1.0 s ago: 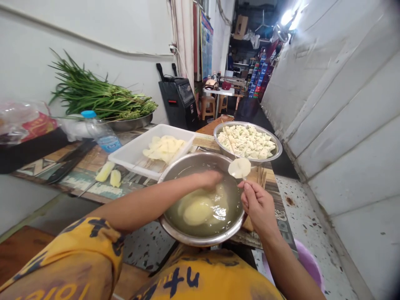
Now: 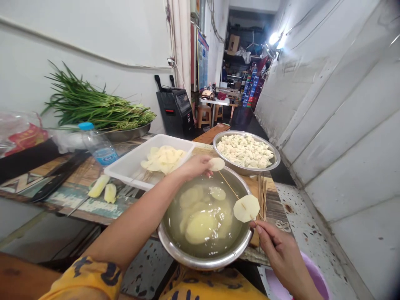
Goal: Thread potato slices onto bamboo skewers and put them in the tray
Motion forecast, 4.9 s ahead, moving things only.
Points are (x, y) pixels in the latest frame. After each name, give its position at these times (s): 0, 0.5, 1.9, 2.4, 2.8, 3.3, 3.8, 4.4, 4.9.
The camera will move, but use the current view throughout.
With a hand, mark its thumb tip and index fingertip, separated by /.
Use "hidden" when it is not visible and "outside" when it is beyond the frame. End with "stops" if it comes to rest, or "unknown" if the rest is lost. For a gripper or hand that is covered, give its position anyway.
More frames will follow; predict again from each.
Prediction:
bamboo skewer: (238, 197) (238, 196) (237, 193) (238, 193) (238, 190) stops
round potato slice: (246, 208) (246, 207) (246, 207) (244, 204) (245, 199) (248, 202) stops
round potato slice: (216, 164) (217, 160) (217, 158) (220, 158) (221, 156) stops
left hand: (216, 166)/(218, 167) (215, 161)/(214, 162) (216, 159)/(215, 162) (219, 160)/(217, 163) (218, 159)/(219, 161) (219, 159)/(221, 159) stops
right hand: (259, 229)/(249, 225) (257, 227)/(248, 223) (257, 226)/(247, 223) (254, 220)/(244, 223) (253, 223)/(246, 214) (260, 218)/(251, 221) (259, 219)/(250, 216) (261, 225)/(254, 215) (261, 218)/(256, 224)

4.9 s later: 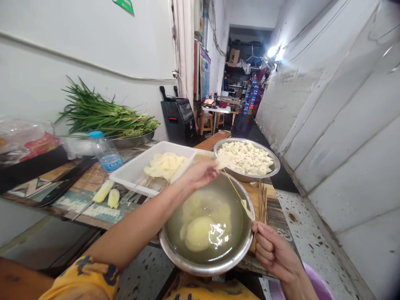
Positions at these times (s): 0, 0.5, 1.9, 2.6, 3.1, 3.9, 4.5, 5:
round potato slice: (248, 209) (257, 212) (248, 211) (247, 206) (247, 207) (250, 208) (250, 211) (251, 205)
left hand: (219, 163)/(221, 163) (218, 159)/(217, 160) (221, 167)/(220, 167) (226, 170)/(225, 170) (224, 167)/(223, 168) (222, 164)/(220, 165) (219, 166)/(219, 164) (218, 165)/(219, 164)
right hand: (259, 225)/(255, 231) (269, 229)/(261, 230) (259, 228)/(250, 227) (256, 231)/(250, 222) (259, 225)/(251, 226) (257, 230)/(251, 223) (262, 226)/(255, 230) (260, 220)/(253, 224)

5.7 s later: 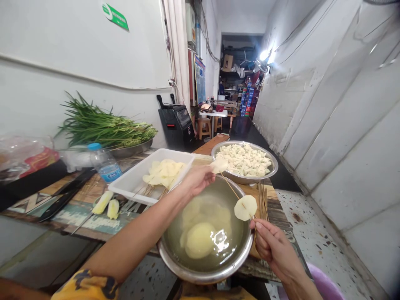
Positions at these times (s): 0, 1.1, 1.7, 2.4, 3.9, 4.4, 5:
round potato slice: (246, 208) (255, 210) (250, 215) (247, 210) (244, 213) (244, 214) (244, 210)
round potato slice: (219, 166) (225, 169) (226, 169) (228, 172) (231, 194) stops
round potato slice: hidden hidden hidden hidden (217, 175) (213, 167) (217, 168)
left hand: (214, 168)/(214, 168) (224, 171)/(222, 175) (223, 170)/(221, 170) (227, 174)/(223, 174) (218, 174)/(217, 175) (213, 167)/(211, 167) (215, 168)/(215, 168)
right hand: (257, 222)/(251, 228) (263, 231)/(257, 226) (263, 233)/(256, 238) (257, 225)/(250, 232) (256, 230)/(249, 235) (256, 232)/(249, 236) (255, 225)/(249, 234)

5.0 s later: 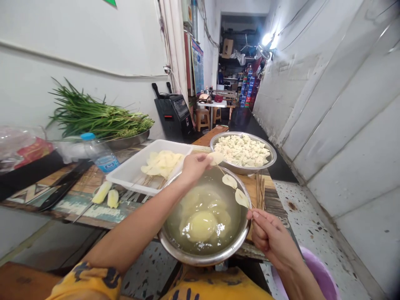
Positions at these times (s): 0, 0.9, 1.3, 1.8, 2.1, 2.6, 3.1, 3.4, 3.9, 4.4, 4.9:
bamboo skewer: (236, 189) (238, 189) (238, 188) (238, 187) (243, 184) (246, 183) (247, 182) (247, 184) (246, 186) (236, 190) (237, 189)
round potato slice: (242, 198) (243, 199) (244, 197) (243, 196) (248, 193) (252, 193) (253, 194) (253, 195) (252, 197) (245, 202) (244, 201)
round potato slice: (229, 181) (233, 181) (233, 180) (234, 178) (238, 175) (241, 174) (243, 174) (242, 175) (241, 177) (232, 184) (233, 184)
round potato slice: (216, 157) (218, 158) (218, 158) (226, 165) (230, 163) (234, 162) (236, 162) (236, 163) (235, 165) (223, 174) (223, 173)
round potato slice: hidden hidden hidden hidden hidden hidden (220, 189) (218, 187) (215, 177) (211, 157) (213, 158)
left hand: (213, 158)/(213, 158) (213, 159)/(215, 159) (217, 160)/(217, 162) (224, 165)/(223, 169) (221, 165)/(223, 169) (219, 217)/(221, 211) (221, 190)/(218, 188) (219, 187)/(214, 188) (216, 180)/(212, 185) (211, 157)/(212, 158) (212, 158)/(212, 159)
right hand: (253, 212)/(246, 220) (254, 212)/(247, 218) (254, 211)/(248, 215) (252, 212)/(247, 213) (258, 208)/(252, 210) (262, 211)/(255, 213) (263, 211)/(258, 214) (262, 210)/(257, 213) (263, 213)/(257, 216) (255, 218)/(248, 219) (255, 217)/(247, 216)

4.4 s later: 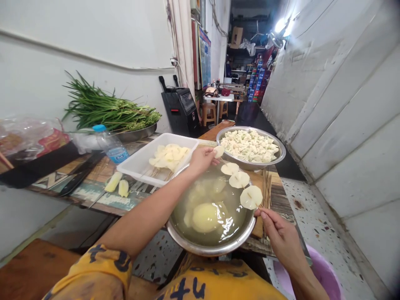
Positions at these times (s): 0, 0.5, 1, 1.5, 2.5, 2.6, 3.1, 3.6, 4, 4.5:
bamboo skewer: (242, 185) (243, 185) (244, 184) (244, 183) (244, 179) (242, 179) (241, 178) (242, 179) (243, 173) (239, 168)
round potato slice: (251, 197) (251, 196) (251, 196) (251, 194) (251, 192) (249, 191) (250, 191) (251, 191) (251, 186) (246, 181)
round potato slice: (239, 179) (239, 179) (239, 178) (240, 176) (241, 174) (239, 173) (239, 173) (239, 173) (240, 167) (236, 161)
round potato slice: (229, 168) (230, 168) (231, 168) (230, 166) (232, 162) (230, 161) (229, 161) (229, 161) (231, 155) (227, 151)
round potato slice: (218, 152) (220, 152) (222, 154) (222, 152) (226, 150) (224, 149) (223, 149) (223, 152) (225, 146) (221, 142)
left hand: (218, 151)/(219, 153) (219, 152)/(219, 153) (221, 154)/(221, 156) (222, 152)/(221, 155) (221, 153)/(223, 155) (220, 151)/(222, 152) (220, 151)/(219, 154) (221, 153)/(218, 156) (216, 143)/(222, 153) (236, 163)/(239, 164)
right hand: (261, 215)/(255, 215) (262, 213)/(254, 212) (261, 213)/(253, 211) (261, 213)/(253, 210) (260, 208)/(252, 209) (258, 208)/(250, 208) (258, 210)/(250, 205) (258, 211)/(251, 206) (260, 203)/(253, 202) (254, 197)/(245, 196)

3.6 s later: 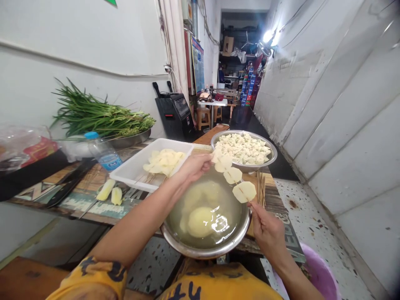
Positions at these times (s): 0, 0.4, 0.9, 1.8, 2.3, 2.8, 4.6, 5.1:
bamboo skewer: (236, 181) (236, 175) (232, 170) (234, 169) (234, 169) (233, 169) (156, 168) hidden
round potato slice: (244, 192) (244, 187) (239, 182) (240, 182) (241, 180) (241, 179) hidden hidden
round potato slice: (233, 175) (234, 169) (230, 164) (231, 164) (231, 165) (231, 164) hidden hidden
round potato slice: (223, 164) (224, 158) (221, 155) (221, 155) (220, 154) (222, 152) hidden hidden
round potato slice: (217, 156) (219, 150) (215, 146) (215, 146) (213, 146) (214, 144) hidden hidden
left hand: (215, 156)/(212, 159) (210, 147)/(216, 157) (230, 166)/(232, 167) (231, 168)/(234, 168) (231, 169)/(234, 168) (222, 152)/(227, 155) (169, 146)/(166, 150) (212, 184)/(212, 183)
right hand: (251, 211)/(245, 206) (254, 203)/(247, 203) (248, 197)/(239, 197) (249, 194)/(244, 200) (249, 193)/(242, 197) (249, 195)/(243, 197) (281, 203)/(278, 203) (265, 195)/(267, 192)

